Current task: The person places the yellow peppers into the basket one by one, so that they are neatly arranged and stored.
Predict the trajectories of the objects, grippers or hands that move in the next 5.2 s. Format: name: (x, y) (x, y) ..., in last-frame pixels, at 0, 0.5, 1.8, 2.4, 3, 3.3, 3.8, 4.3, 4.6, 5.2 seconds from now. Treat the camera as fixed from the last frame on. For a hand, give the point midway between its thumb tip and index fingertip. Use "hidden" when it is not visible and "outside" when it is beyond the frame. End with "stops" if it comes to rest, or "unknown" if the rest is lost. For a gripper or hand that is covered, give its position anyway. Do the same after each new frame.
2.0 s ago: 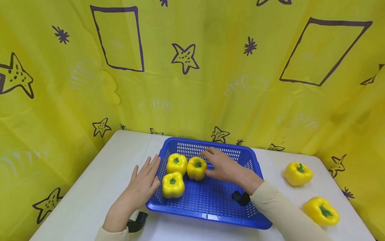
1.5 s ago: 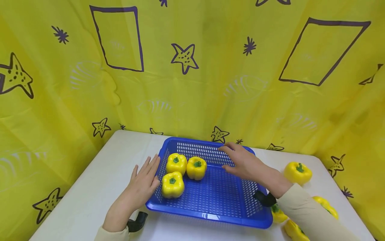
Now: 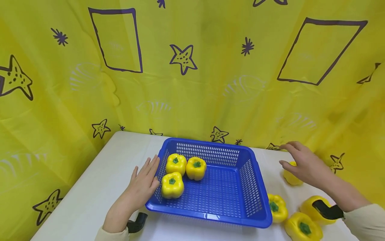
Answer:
yellow bell pepper: (293, 175) (293, 175) (293, 172) (293, 173) (292, 172) (292, 171) (289, 165) (283, 161) (278, 161) (263, 162)
right hand: (283, 156) (295, 162) (294, 167) (293, 169) (292, 170) (293, 169) (288, 165) (283, 161) (278, 161) (262, 164)

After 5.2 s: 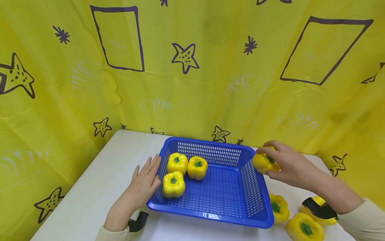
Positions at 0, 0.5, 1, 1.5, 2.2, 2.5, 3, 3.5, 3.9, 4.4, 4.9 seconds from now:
yellow bell pepper: (265, 162) (249, 165) (232, 172) (211, 181) (197, 188) stops
right hand: (264, 164) (248, 169) (230, 177) (208, 185) (195, 192) (194, 192) (194, 194) (197, 190) (211, 179) (235, 176) (255, 175)

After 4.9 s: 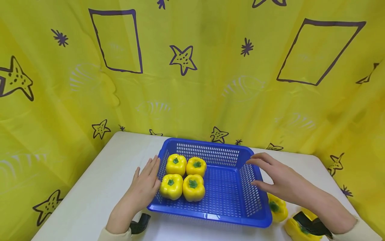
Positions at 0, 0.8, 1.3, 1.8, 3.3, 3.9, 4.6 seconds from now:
yellow bell pepper: (317, 208) (317, 208) (317, 208) (317, 210) (316, 210) (314, 207) (310, 197)
right hand: (253, 175) (287, 184) (303, 196) (313, 205) (310, 206) (311, 203) (307, 194)

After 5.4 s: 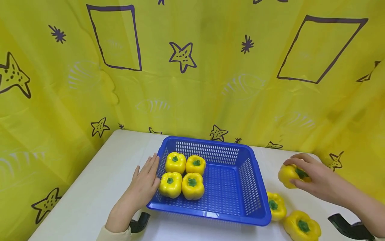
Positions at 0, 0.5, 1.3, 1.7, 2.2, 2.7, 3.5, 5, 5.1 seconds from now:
yellow bell pepper: (293, 175) (281, 167) (251, 159) (238, 162) (226, 165) (219, 168) stops
right hand: (290, 176) (278, 166) (247, 160) (236, 162) (224, 165) (216, 168) (224, 165) (272, 179) (274, 182)

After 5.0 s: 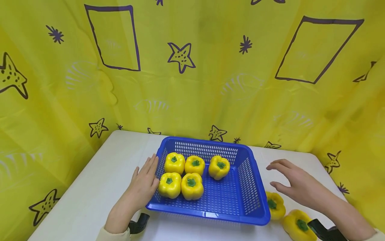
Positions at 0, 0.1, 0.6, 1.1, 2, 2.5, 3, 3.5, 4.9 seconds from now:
yellow bell pepper: (275, 206) (275, 206) (275, 206) (274, 205) (273, 200) (273, 199) (273, 197) (278, 193) (276, 172)
right hand: (271, 178) (273, 181) (270, 198) (266, 204) (265, 201) (267, 201) (268, 200) (273, 195) (274, 170)

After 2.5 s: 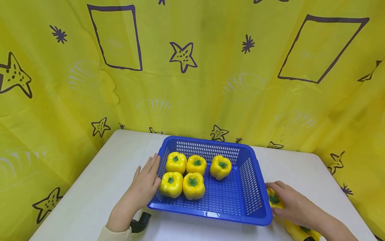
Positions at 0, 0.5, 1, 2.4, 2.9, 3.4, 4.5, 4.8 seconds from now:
yellow bell pepper: (276, 199) (275, 198) (280, 194) (279, 171) (265, 172) (254, 174) (238, 184) (235, 187)
right hand: (269, 201) (270, 201) (275, 195) (276, 170) (262, 172) (251, 176) (233, 186) (230, 187)

